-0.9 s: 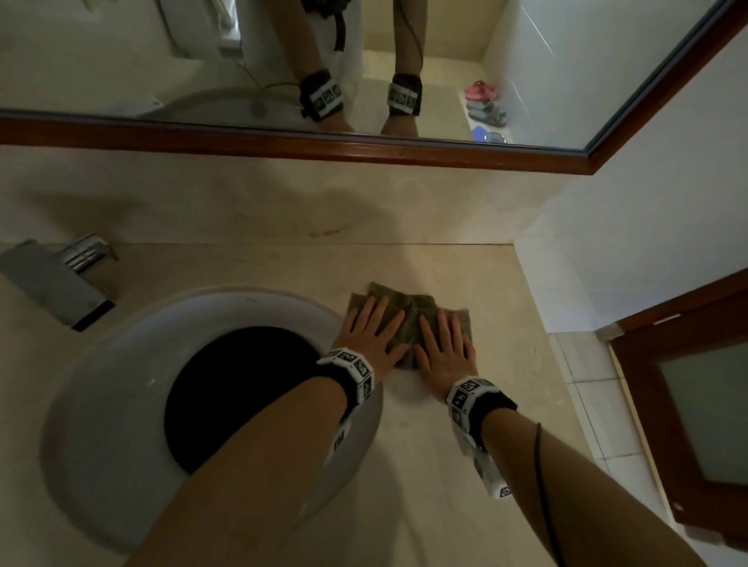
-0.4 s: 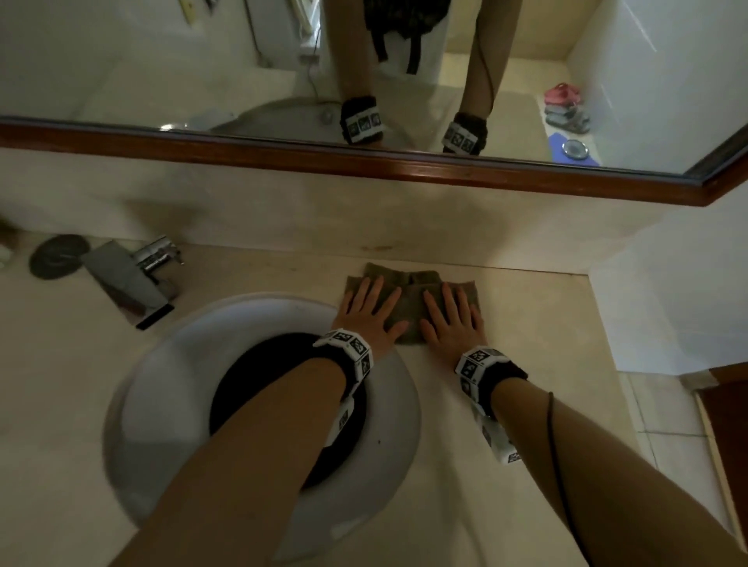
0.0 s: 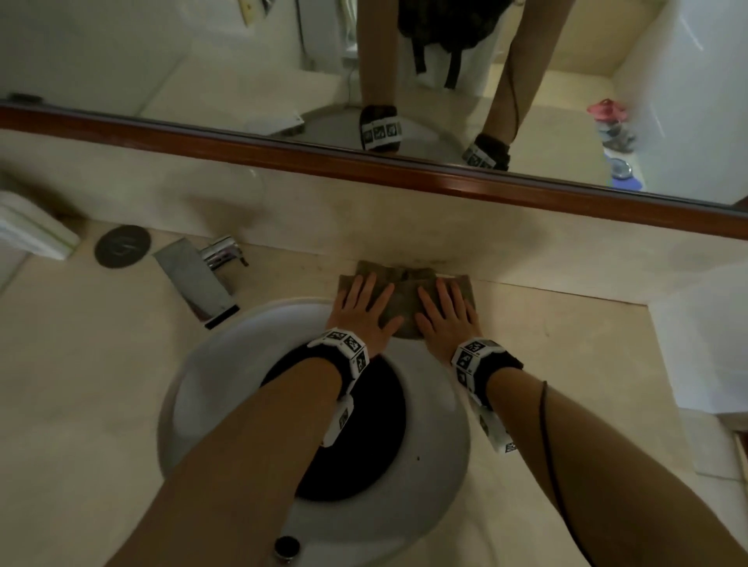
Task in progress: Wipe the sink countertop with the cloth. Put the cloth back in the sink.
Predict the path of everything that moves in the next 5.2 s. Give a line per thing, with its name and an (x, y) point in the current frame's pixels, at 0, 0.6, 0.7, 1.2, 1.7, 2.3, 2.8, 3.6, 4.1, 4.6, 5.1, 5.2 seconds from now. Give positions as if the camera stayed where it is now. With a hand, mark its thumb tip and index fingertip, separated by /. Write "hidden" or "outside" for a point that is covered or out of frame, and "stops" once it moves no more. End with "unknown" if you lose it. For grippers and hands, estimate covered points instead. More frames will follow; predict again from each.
olive green cloth: (406, 299) (310, 287) (298, 289) (240, 322) (187, 335) (187, 316) (209, 290) (195, 329) (197, 347) (208, 357) (253, 386) (269, 389)
left hand: (403, 316)/(391, 282) (289, 346)/(278, 290) (279, 350)/(267, 295) (225, 376)/(200, 322) (147, 355)/(135, 327) (162, 332)/(145, 297) (182, 294)/(183, 262) (175, 354)/(163, 310) (130, 362)/(138, 326) (155, 359)/(167, 332) (198, 397)/(231, 350) (215, 404)/(249, 364)
right hand: (416, 312)/(421, 290) (296, 303)/(309, 277) (284, 308)/(296, 279) (228, 346)/(238, 308) (195, 383)/(176, 333) (205, 374)/(192, 323) (207, 372)/(198, 319) (211, 383)/(217, 346) (155, 372)/(193, 369) (180, 364)/(195, 363) (233, 379)/(228, 384) (251, 378)/(254, 384)

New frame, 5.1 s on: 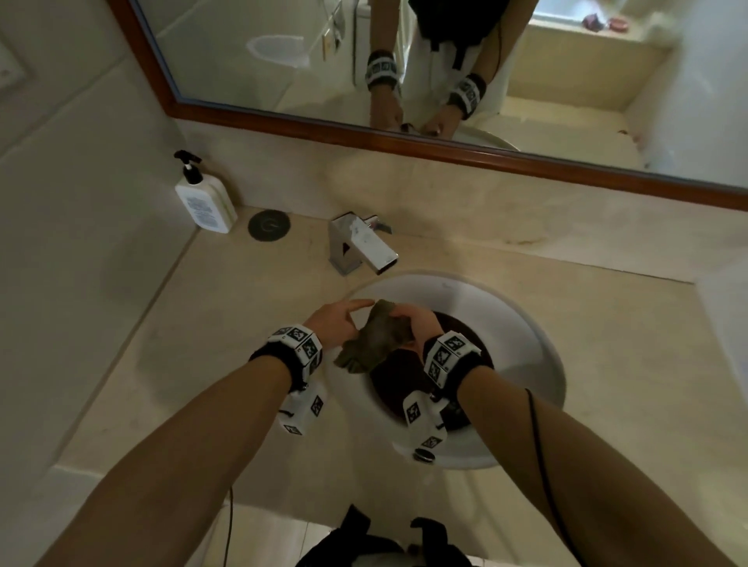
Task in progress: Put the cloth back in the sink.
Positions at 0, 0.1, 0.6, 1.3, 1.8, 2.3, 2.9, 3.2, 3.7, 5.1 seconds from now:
olive green cloth: (375, 338) (387, 341) (440, 352) (437, 364) (437, 364) (437, 364) (437, 364) hidden hidden hidden
left hand: (354, 333)/(373, 300) (368, 338)/(388, 311) (429, 345)/(433, 344) (448, 341)/(435, 311) (422, 330)/(416, 300) (416, 330)/(411, 309) (500, 203)/(463, 139) outside unknown
right hand: (388, 316)/(387, 318) (401, 317)/(398, 323) (462, 332)/(458, 338) (468, 354)/(479, 336) (447, 348)/(468, 324) (448, 344)/(462, 323) (545, 261)/(577, 210) outside unknown

